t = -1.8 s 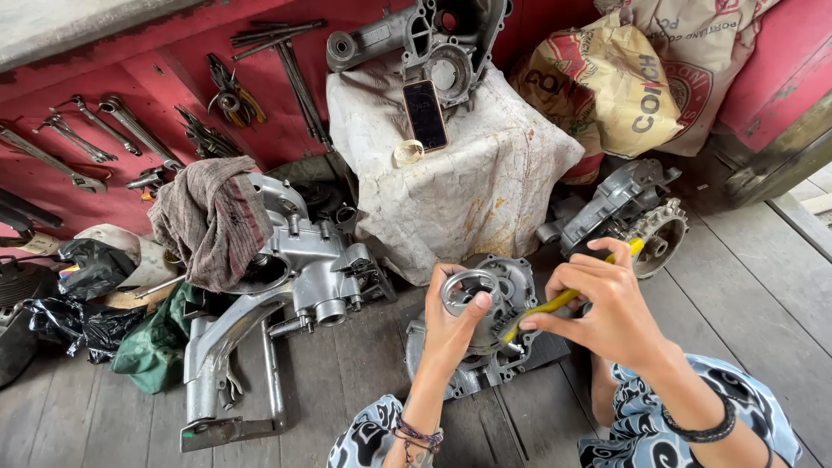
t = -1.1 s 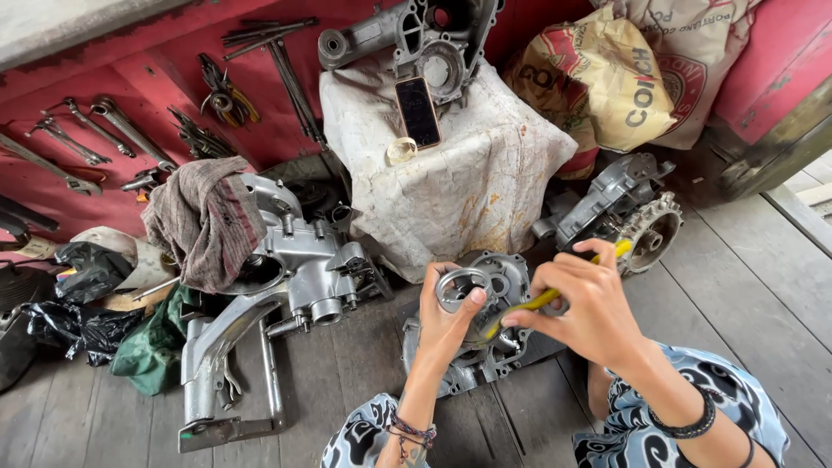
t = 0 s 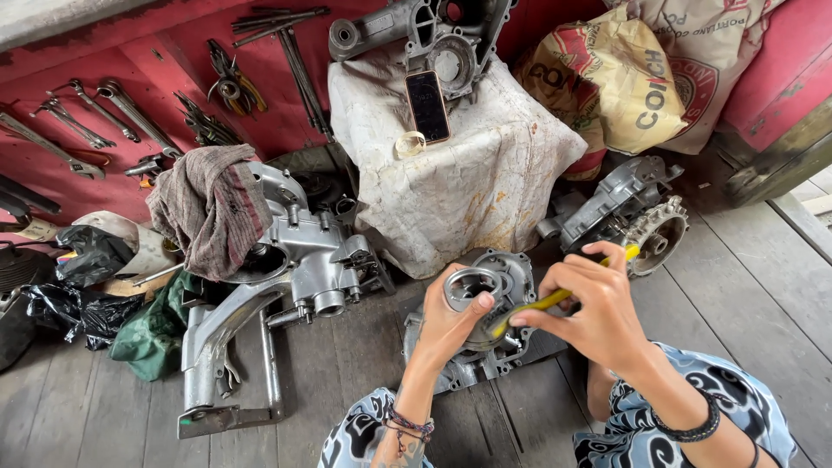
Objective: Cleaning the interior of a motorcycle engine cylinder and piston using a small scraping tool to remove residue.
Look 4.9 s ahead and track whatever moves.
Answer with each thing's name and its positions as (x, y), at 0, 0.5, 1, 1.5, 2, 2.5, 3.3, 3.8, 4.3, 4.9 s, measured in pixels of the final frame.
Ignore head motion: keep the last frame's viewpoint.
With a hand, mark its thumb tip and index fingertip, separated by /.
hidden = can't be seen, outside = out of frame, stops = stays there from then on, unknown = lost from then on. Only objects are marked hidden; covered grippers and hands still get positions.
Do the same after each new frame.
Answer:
silver metal piston: (476, 304) (493, 310) (496, 312) (484, 304) (478, 293) (477, 290) (481, 287) (483, 297) (484, 304) (485, 304)
yellow-handled wire brush: (562, 295) (580, 283) (583, 285) (571, 291) (564, 297) (561, 301) (559, 303) (576, 290) (572, 298) (587, 285)
left hand: (498, 291)/(491, 283) (481, 282)/(494, 284) (485, 281)/(497, 291) (474, 279)/(482, 283) (467, 274)/(472, 278) (469, 274)/(467, 277) (485, 286)/(485, 276) (468, 291)/(488, 273) (468, 279)/(468, 258) (482, 279)/(473, 256)
right hand: (507, 317)/(547, 306) (527, 305)/(568, 296) (528, 306)/(569, 297) (520, 312)/(557, 303) (515, 320)/(553, 308) (510, 322)/(550, 311) (510, 329)/(547, 313) (534, 318)/(566, 302) (526, 327)/(558, 311) (536, 310)/(573, 296)

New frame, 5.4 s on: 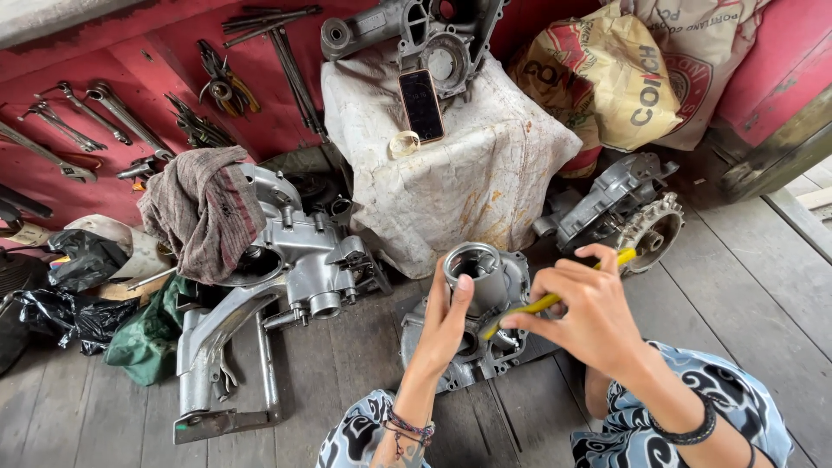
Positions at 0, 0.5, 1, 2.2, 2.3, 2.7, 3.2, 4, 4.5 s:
silver metal piston: (476, 278) (474, 279) (477, 283) (477, 295) (479, 295) (476, 296) (477, 303) (474, 302) (465, 281)
yellow-handled wire brush: (556, 296) (554, 294) (567, 284) (567, 285) (549, 302) (549, 303) (574, 281) (561, 289) (559, 284)
left hand: (478, 264)/(452, 248) (475, 271)/(457, 248) (467, 270)/(457, 250) (460, 261)/(463, 250) (460, 275)/(484, 269) (470, 278)/(476, 273) (466, 275)/(483, 277) (462, 273)/(479, 276) (441, 268)/(456, 253)
right hand: (501, 321)/(540, 307) (500, 322)/(539, 306) (514, 309)/(550, 294) (512, 308)/(550, 294) (495, 330)/(534, 315) (496, 325)/(538, 312) (518, 303)/(556, 290) (508, 312)/(545, 299) (508, 304)/(547, 295)

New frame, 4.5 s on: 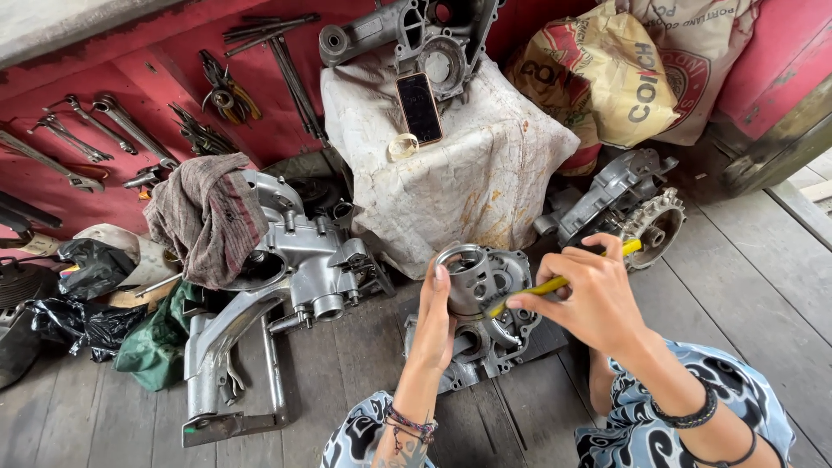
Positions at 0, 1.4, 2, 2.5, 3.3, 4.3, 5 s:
silver metal piston: (465, 281) (476, 303) (484, 305) (484, 305) (475, 298) (479, 302) (493, 298)
yellow-handled wire brush: (559, 282) (568, 286) (567, 280) (577, 275) (555, 289) (568, 285) (546, 302)
left hand: (441, 268)/(456, 254) (467, 278)/(485, 268) (468, 280)/(486, 271) (465, 280)/(489, 273) (450, 277)/(479, 269) (458, 282)/(480, 275) (471, 285)/(494, 273)
right hand: (508, 303)/(547, 294) (518, 311)/(556, 299) (520, 305)/(553, 293) (527, 297)/(561, 288) (507, 309)/(543, 300) (512, 306)/(550, 297) (493, 324)/(532, 312)

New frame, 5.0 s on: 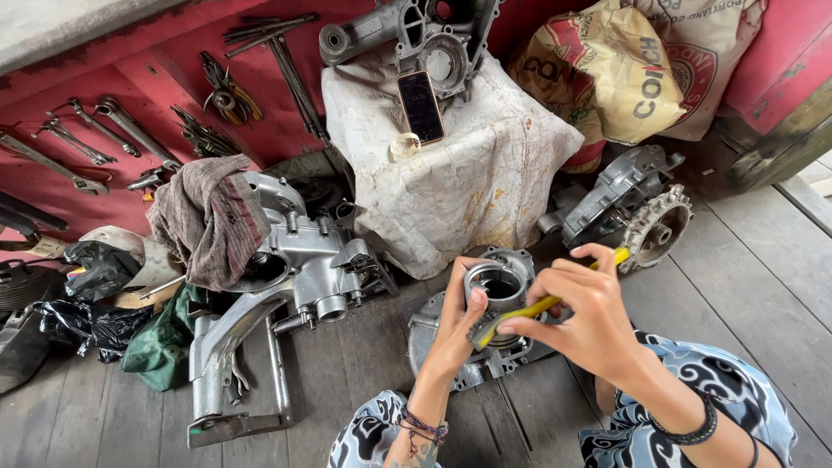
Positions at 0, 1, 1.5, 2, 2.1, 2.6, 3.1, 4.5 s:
silver metal piston: (495, 298) (483, 298) (468, 299) (459, 295) (460, 298) (459, 295) (463, 306) (468, 290)
yellow-handled wire brush: (549, 302) (578, 278) (555, 294) (541, 313) (541, 314) (542, 300) (551, 294) (550, 290)
left hand: (472, 285)/(496, 272) (459, 276)/(485, 260) (479, 271)/(457, 262) (445, 274)/(460, 266) (449, 273)/(474, 273) (453, 274)/(441, 263) (439, 262)/(469, 275) (474, 278)/(473, 267)
right hand: (495, 324)/(534, 312) (521, 298)/(562, 288) (509, 310)/(537, 304) (500, 319)/(522, 323) (498, 322)/(523, 324) (497, 304)/(522, 312) (507, 291)/(534, 307) (504, 315)/(530, 302)

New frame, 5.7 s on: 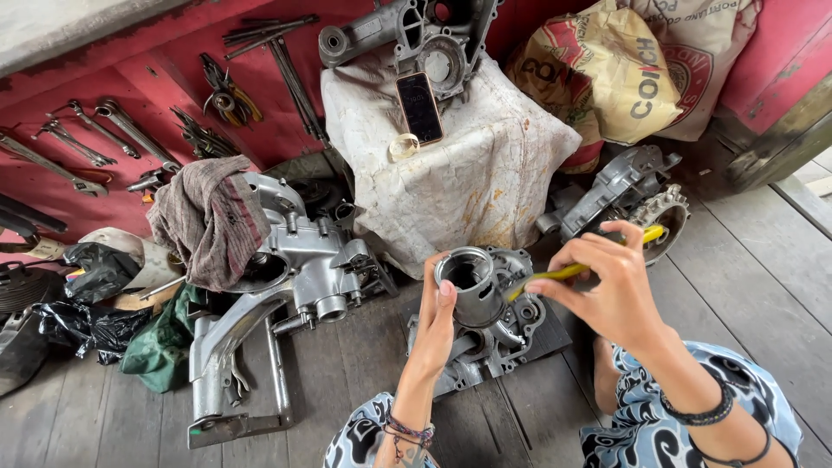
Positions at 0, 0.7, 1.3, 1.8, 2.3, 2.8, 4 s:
yellow-handled wire brush: (580, 268) (558, 285) (567, 279) (572, 279) (574, 273) (562, 280) (579, 274)
left hand: (446, 279)/(469, 259) (459, 280)/(472, 260) (473, 286)/(476, 258) (472, 290)/(480, 261) (466, 283)/(478, 258) stops
right hand: (525, 287)/(552, 277) (503, 307)/(532, 297) (512, 301)/(540, 291) (517, 298)/(547, 292) (517, 294)/(549, 288) (505, 302)/(535, 294) (525, 288)/(554, 281)

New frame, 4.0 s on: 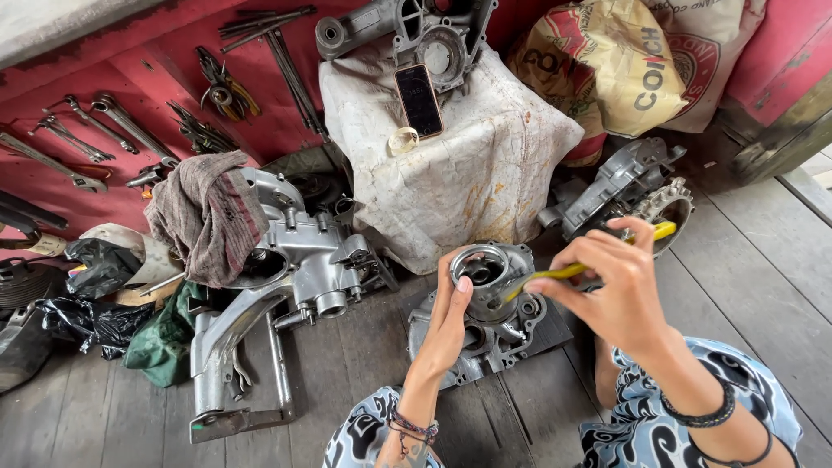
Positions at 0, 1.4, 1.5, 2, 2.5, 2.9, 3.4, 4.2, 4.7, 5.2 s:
silver metal piston: (485, 283) (492, 293) (491, 294) (489, 292) (474, 291) (481, 273) (508, 224) (509, 255) (515, 268) (545, 260)
yellow-handled wire brush: (580, 268) (573, 274) (587, 261) (591, 264) (570, 286) (580, 245) (550, 197) (596, 201) (583, 241) (579, 207)
left hand: (462, 277)/(477, 253) (465, 286)/(490, 260) (465, 287)/(490, 261) (456, 283)/(482, 255) (442, 263)/(452, 244) (445, 242)/(471, 243) (505, 210)/(495, 212) (534, 256)/(501, 241) (492, 236)/(528, 226) (492, 283)/(473, 224)
right hand: (525, 282)/(554, 275) (513, 306)/(551, 293) (524, 291)/(559, 279) (520, 295)/(566, 283) (498, 315)/(550, 306) (545, 256)/(564, 260) (521, 230)/(546, 193) (575, 207)/(571, 207) (563, 246)/(584, 254) (550, 274)/(540, 225)

